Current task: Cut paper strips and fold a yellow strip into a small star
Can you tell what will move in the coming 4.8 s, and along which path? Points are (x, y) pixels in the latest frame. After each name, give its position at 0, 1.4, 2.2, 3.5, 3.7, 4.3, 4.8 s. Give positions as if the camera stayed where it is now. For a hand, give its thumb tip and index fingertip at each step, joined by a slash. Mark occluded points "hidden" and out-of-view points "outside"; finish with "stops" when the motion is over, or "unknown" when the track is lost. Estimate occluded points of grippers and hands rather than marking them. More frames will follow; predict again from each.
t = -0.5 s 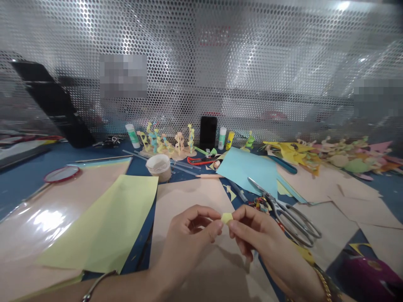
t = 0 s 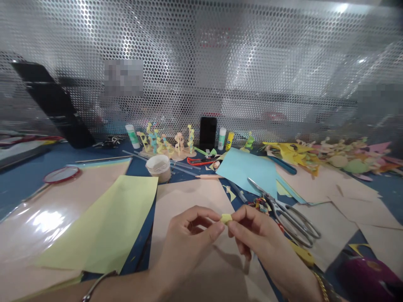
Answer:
left hand: (222, 225)/(219, 222) (216, 215)/(221, 211) (220, 219)/(221, 214) (221, 228)/(226, 219) (223, 225)/(227, 220) (223, 222)/(226, 220) (224, 222)/(227, 224)
right hand: (225, 219)/(232, 230) (226, 221)/(233, 232) (227, 230)/(222, 230) (224, 226)/(230, 222) (223, 224)/(225, 214) (222, 222)/(224, 230) (224, 220)/(225, 234)

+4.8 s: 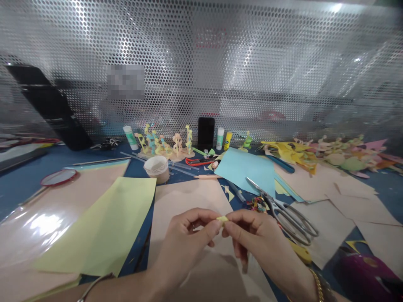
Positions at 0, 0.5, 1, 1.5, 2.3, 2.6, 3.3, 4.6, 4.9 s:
small folded yellow paper star: (222, 220) (223, 221) (222, 219) (221, 218) (223, 222) (224, 221) (223, 222) (224, 218) (230, 211)
left hand: (221, 222)/(225, 224) (220, 219)/(226, 222) (221, 226)/(226, 215) (220, 226)/(225, 215) (222, 220)/(226, 221) (223, 224)/(229, 218) (223, 228)/(230, 217) (222, 218)/(224, 219) (228, 209)/(234, 204)
right hand: (221, 220)/(223, 234) (221, 221)/(223, 236) (225, 219)/(225, 238) (225, 219)/(223, 236) (221, 222)/(222, 232) (223, 221)/(226, 236) (223, 221)/(227, 236) (224, 221)/(225, 234) (234, 209)/(232, 227)

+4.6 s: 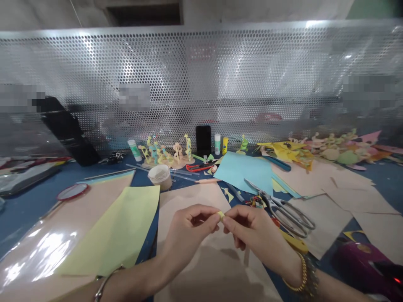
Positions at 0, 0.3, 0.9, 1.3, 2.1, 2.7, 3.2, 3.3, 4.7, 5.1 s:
small folded yellow paper star: (221, 215) (225, 208) (228, 205) (229, 203) (230, 207) (230, 205) (231, 211) stops
left hand: (219, 215)/(221, 216) (223, 206)/(229, 201) (230, 210)/(233, 194) (229, 207)/(231, 214) (227, 207)/(231, 204) (230, 209)/(232, 200) (231, 217)/(233, 207) (232, 217)/(233, 207) (232, 217)/(236, 201) (234, 220)/(237, 202)
right hand: (221, 217)/(224, 230) (228, 205)/(228, 222) (234, 199)/(234, 214) (235, 200)/(232, 211) (231, 205)/(234, 217) (236, 206)/(233, 207) (239, 209)/(234, 214) (239, 209)/(235, 215) (239, 213)/(235, 213) (239, 213)/(238, 217)

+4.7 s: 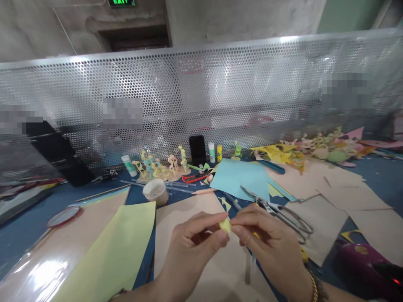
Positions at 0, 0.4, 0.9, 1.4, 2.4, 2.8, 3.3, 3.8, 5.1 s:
left hand: (227, 233)/(229, 216) (229, 236)/(231, 217) (226, 232)/(228, 207) (225, 231)/(223, 221) (229, 239)/(228, 223) (226, 235)/(222, 216) (228, 239)/(231, 228) (226, 229)/(229, 221) (227, 236)/(227, 224)

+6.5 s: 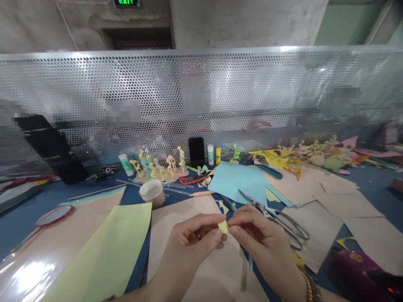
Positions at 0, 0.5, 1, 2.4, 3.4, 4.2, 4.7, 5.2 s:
left hand: (221, 230)/(223, 219) (224, 231)/(221, 225) (223, 234)/(220, 225) (225, 235)/(220, 221) (221, 229)/(220, 234) (224, 237)/(220, 230) (222, 233)/(221, 230) (225, 240)/(223, 234)

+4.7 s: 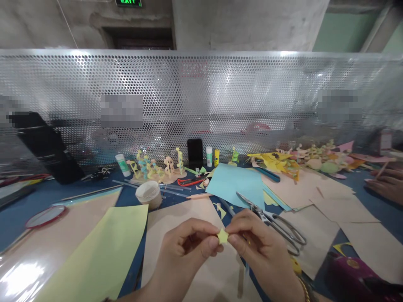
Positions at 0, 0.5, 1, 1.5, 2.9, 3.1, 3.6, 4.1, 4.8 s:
small folded yellow paper star: (223, 237) (222, 239) (222, 239) (222, 236) (225, 242) (221, 241) (223, 245) (224, 247) (221, 238)
left hand: (220, 238)/(218, 235) (222, 246)/(221, 240) (219, 247)/(221, 241) (219, 244)/(222, 237) (219, 245)/(215, 240) (218, 246)/(215, 244) (218, 244)/(221, 246) (219, 242)/(221, 250) (220, 243)/(222, 236)
right hand: (230, 235)/(226, 236) (229, 236)/(227, 240) (228, 237)/(227, 241) (234, 232)/(227, 230) (230, 238)/(230, 245) (227, 243)/(228, 245) (229, 239)/(227, 243) (230, 241)/(227, 249) (233, 236)/(227, 234)

